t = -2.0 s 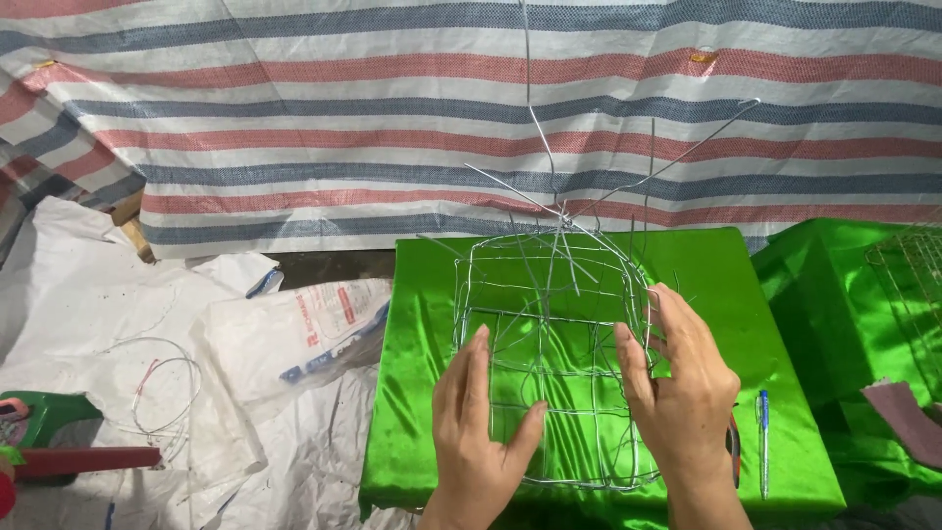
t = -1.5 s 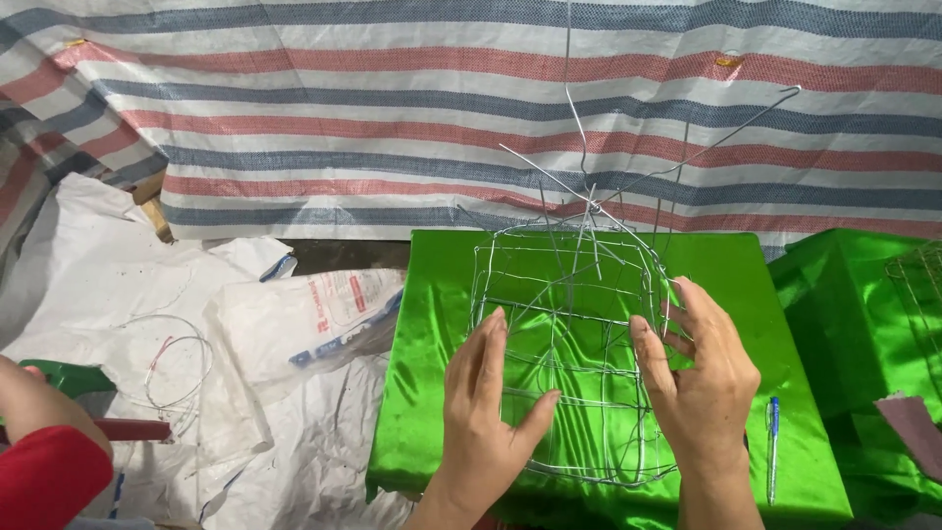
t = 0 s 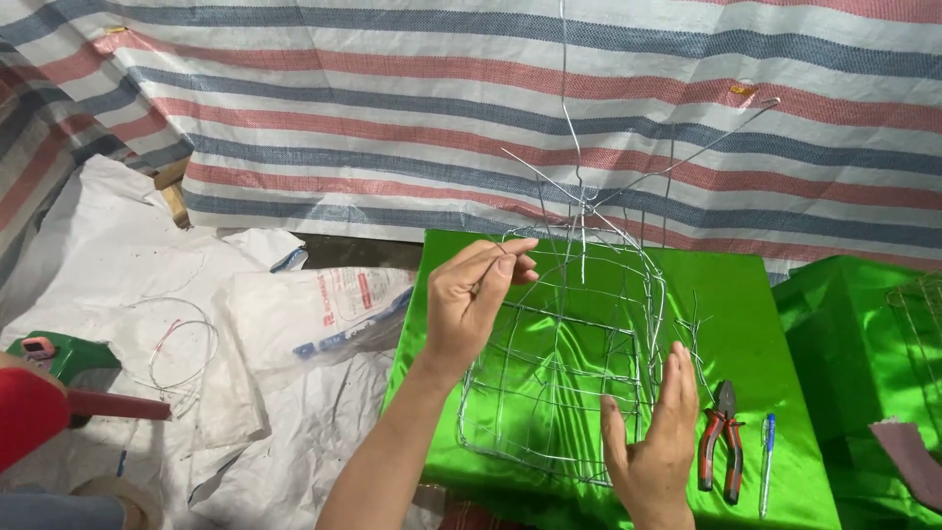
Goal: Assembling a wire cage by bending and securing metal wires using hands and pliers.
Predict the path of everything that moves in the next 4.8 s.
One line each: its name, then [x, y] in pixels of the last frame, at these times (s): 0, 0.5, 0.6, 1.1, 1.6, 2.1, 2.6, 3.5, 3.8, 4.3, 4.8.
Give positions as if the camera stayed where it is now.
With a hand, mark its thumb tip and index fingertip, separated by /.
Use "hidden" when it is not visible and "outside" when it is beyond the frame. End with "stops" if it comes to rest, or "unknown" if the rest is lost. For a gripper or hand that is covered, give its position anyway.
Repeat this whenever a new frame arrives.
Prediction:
left hand: [510, 262]/[531, 246] [535, 247]/[553, 250] [539, 248]/[557, 251] [544, 243]/[561, 249] [551, 254]/[569, 266] [569, 264]/[576, 285] [549, 247]/[565, 256] [534, 255]/[544, 243] [501, 278]/[499, 224] [481, 421]/[459, 307] [524, 409]/[495, 344]
right hand: [609, 402]/[675, 358] [610, 403]/[665, 359] [611, 402]/[664, 359] [613, 401]/[664, 359] [611, 402]/[661, 358] [611, 402]/[658, 361] [609, 402]/[657, 359] [603, 403]/[655, 358] [602, 403]/[653, 357] [592, 426]/[663, 367] [648, 402]/[706, 367]

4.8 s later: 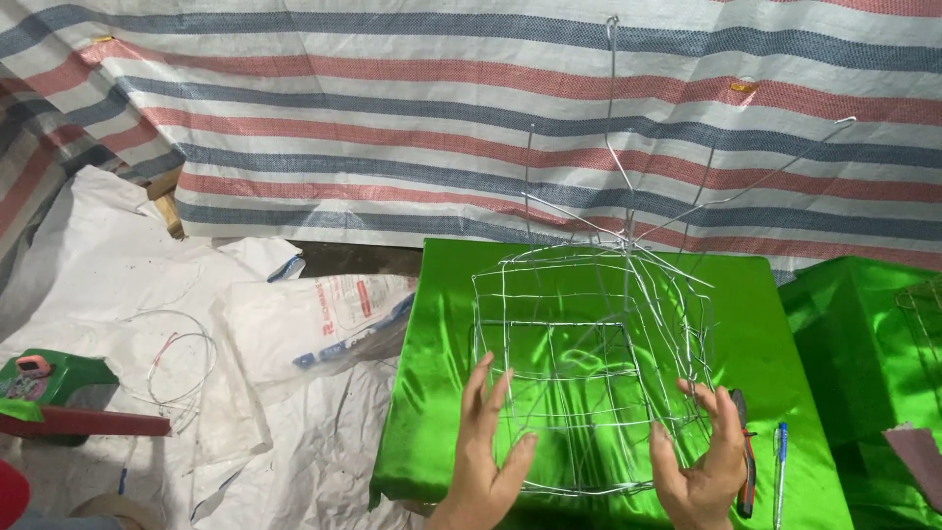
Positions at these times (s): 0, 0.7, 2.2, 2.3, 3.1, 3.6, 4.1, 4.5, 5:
left hand: [535, 435]/[503, 369] [587, 465]/[550, 412] [592, 415]/[574, 381] [594, 413]/[576, 381] [574, 404]/[575, 387] [575, 414]/[575, 398] [572, 420]/[578, 401] [588, 420]/[578, 389] [522, 390]/[462, 318]
right hand: [663, 422]/[724, 388] [701, 375]/[737, 341] [590, 444]/[592, 426] [591, 445]/[594, 425] [595, 449]/[597, 431] [600, 448]/[601, 429] [601, 447]/[602, 430] [605, 448]/[605, 427] [642, 429]/[637, 411]

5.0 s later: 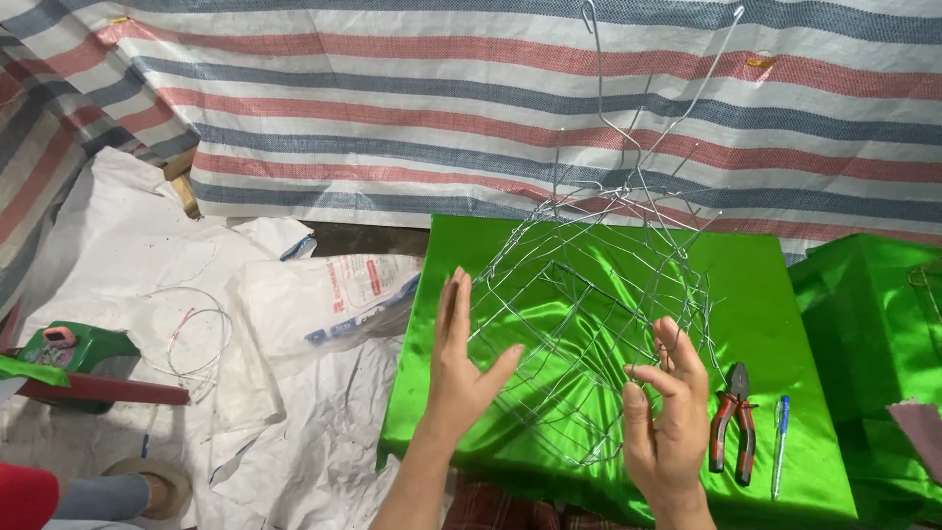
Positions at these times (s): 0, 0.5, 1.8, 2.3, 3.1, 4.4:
silver wire cage frame: [586, 321] [601, 312] [616, 313] stops
left hand: [519, 348]/[462, 278] [553, 410]/[510, 320] [568, 383]/[539, 347] [584, 386]/[540, 344] [572, 380]/[541, 334] [537, 319]/[544, 307]
right hand: [633, 385]/[630, 368] [711, 349]/[708, 339] [596, 396]/[604, 379] [596, 392]/[601, 378] [649, 362]/[628, 347] [664, 357]/[639, 364]

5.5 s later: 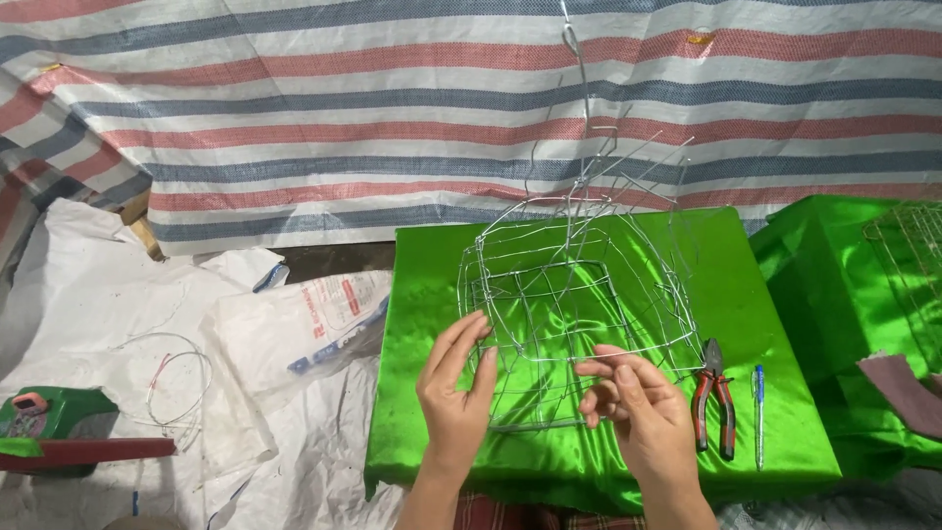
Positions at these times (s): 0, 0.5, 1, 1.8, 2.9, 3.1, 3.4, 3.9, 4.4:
silver wire cage frame: [574, 314] [578, 317] [579, 310] [578, 308] [583, 318] [589, 319] [592, 320] stops
left hand: [492, 351]/[483, 320] [528, 400]/[480, 360] [561, 394]/[499, 345] [570, 400]/[505, 347] [649, 351]/[608, 268] [659, 334]/[661, 268] [653, 343]/[702, 306] [670, 315]/[673, 252] [694, 293]/[706, 252]
right hand: [622, 373]/[598, 358] [667, 379]/[669, 359] [619, 367]/[630, 349] [617, 362]/[624, 345] [608, 374]/[604, 358] [612, 374]/[605, 358] [607, 370]/[603, 382] [611, 374]/[604, 364] [698, 344]/[716, 317]

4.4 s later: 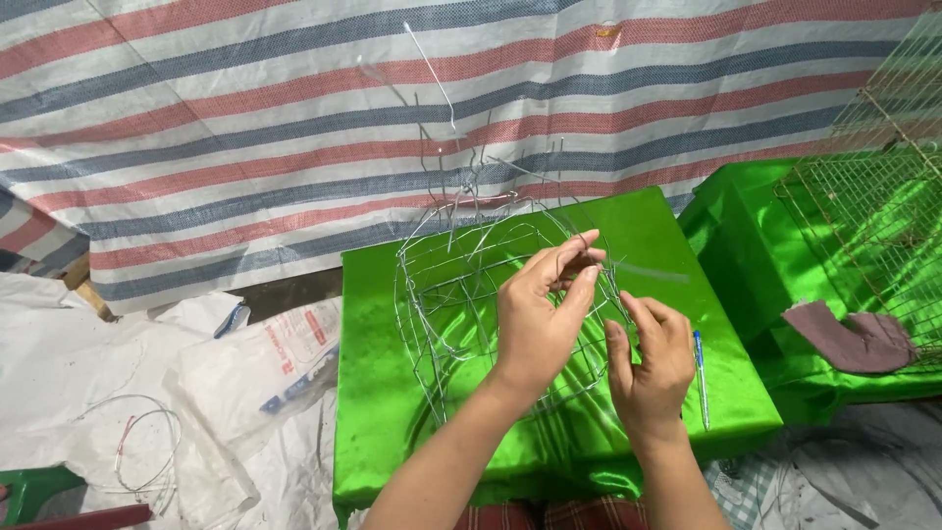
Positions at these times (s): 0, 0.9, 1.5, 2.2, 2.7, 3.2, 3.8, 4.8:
silver wire cage frame: [509, 317] [509, 319] [497, 317] [506, 311] [501, 314] [499, 317] [489, 317] [501, 327]
left hand: [591, 275]/[594, 235] [589, 279]/[578, 234] [378, 389]/[325, 347] [433, 411]/[409, 359] [428, 413]/[407, 368] [435, 421]/[410, 373] [511, 474]/[454, 410] [601, 500]/[530, 417]
right hand: [613, 321]/[625, 294] [608, 297]/[593, 283] [669, 341]/[677, 308] [626, 348]/[620, 320] [604, 354]/[617, 320] [603, 348]/[616, 316] [624, 261]/[601, 253] [598, 258]/[600, 229]

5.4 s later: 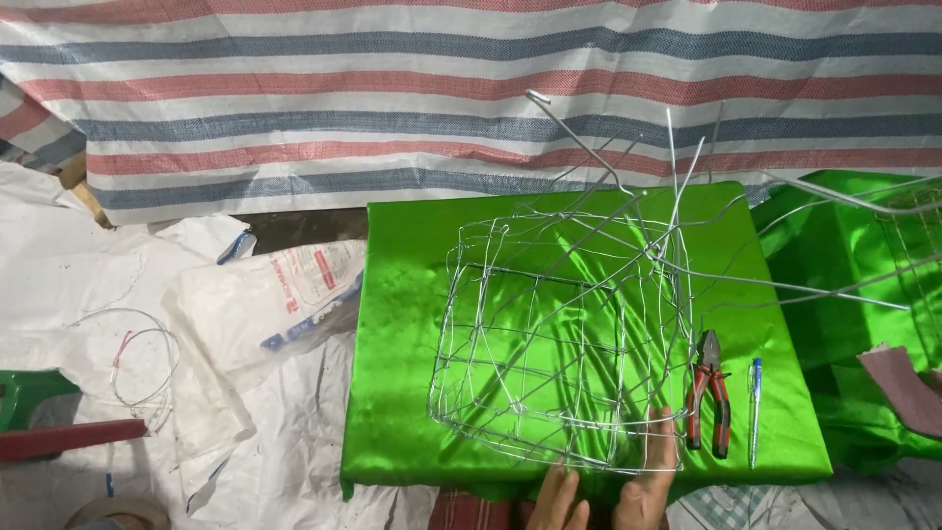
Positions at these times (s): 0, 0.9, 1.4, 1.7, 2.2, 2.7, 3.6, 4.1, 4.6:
silver wire cage frame: [564, 339] [571, 325] [578, 311] [573, 312] [572, 310] [569, 317] [566, 321] stops
left hand: outside/[583, 504] [552, 507]/[478, 476] [519, 430]/[442, 387] [522, 421]/[450, 380] [522, 426]/[454, 387] [511, 417]/[449, 385] [508, 416]/[451, 384] [503, 423]/[449, 387] [506, 427]/[455, 387]
right hand: [635, 478]/[672, 418] [668, 427]/[670, 400] [668, 410]/[667, 384] [657, 404]/[657, 377] [648, 407]/[651, 380] [649, 417]/[652, 389] [656, 426]/[656, 403] stops

